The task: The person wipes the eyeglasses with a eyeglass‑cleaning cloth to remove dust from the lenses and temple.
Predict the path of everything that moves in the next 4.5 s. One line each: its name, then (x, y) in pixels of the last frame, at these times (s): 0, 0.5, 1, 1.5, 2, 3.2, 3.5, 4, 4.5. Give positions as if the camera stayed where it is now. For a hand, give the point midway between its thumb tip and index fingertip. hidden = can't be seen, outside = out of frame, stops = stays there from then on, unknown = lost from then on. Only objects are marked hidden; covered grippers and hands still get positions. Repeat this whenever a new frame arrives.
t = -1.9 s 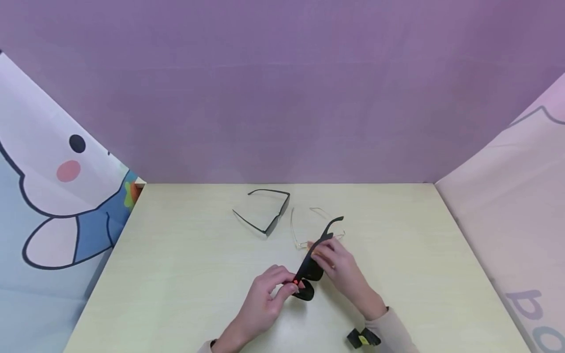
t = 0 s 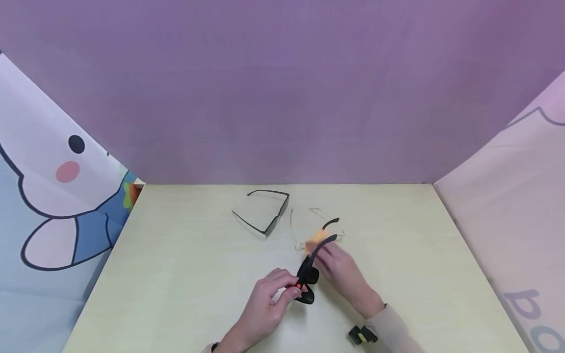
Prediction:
orange cleaning cloth: (317, 240) (337, 224) (338, 224) (329, 233) (315, 243) (337, 231) (340, 238) (315, 250) (319, 238)
right hand: (310, 248) (324, 232) (326, 232) (317, 243) (309, 255) (327, 241) (335, 239) (327, 241) (331, 232)

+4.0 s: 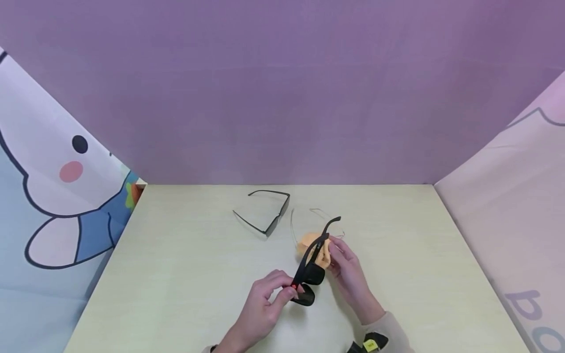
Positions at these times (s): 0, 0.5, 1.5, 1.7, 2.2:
orange cleaning cloth: (315, 250) (319, 238) (324, 229) (322, 233) (329, 229)
right hand: (327, 240) (332, 232) (336, 224) (332, 229) (342, 224)

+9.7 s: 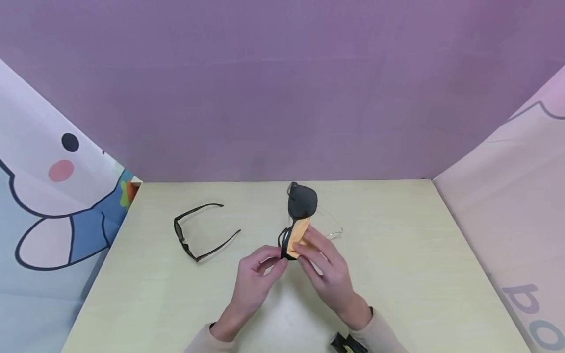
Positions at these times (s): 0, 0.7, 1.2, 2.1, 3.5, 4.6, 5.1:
thin-framed black sunglasses: (296, 220) (299, 217) (301, 214) (298, 211) (307, 219) (306, 217) (299, 222)
orange cleaning cloth: (298, 237) (295, 240) (297, 236) (296, 236) (304, 231) (304, 233) (296, 250)
right hand: (297, 253) (286, 263) (289, 261) (292, 258) (298, 254) (300, 257) (293, 272)

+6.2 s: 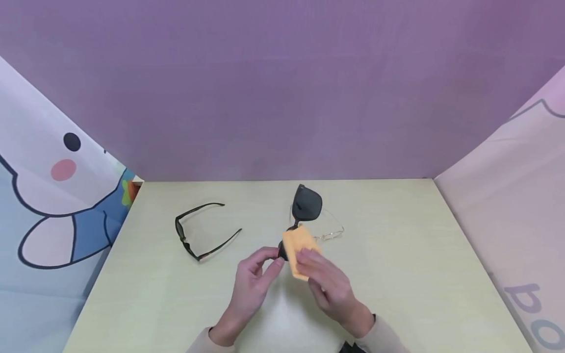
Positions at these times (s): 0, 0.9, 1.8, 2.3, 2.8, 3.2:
thin-framed black sunglasses: (298, 223) (308, 239) (312, 243) (307, 244) (305, 239) (310, 241)
orange cleaning cloth: (301, 250) (324, 216) (320, 219) (312, 229) (306, 236) (317, 213)
left hand: (283, 259) (290, 273) (292, 276) (292, 273) stops
right hand: (303, 270) (338, 226) (312, 234) (306, 244) (301, 251) (316, 228)

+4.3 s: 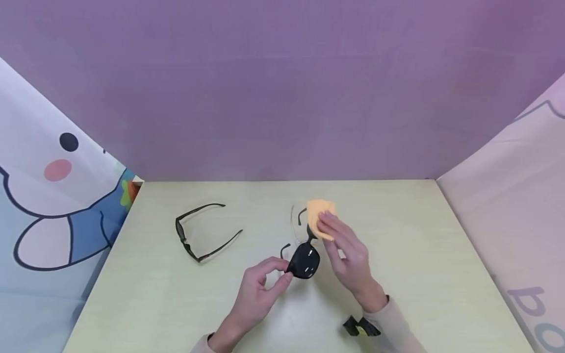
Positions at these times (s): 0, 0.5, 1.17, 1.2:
orange cleaning cloth: (321, 218) (320, 223) (317, 238) (317, 238)
right hand: (320, 233) (317, 239) (316, 254) (317, 255)

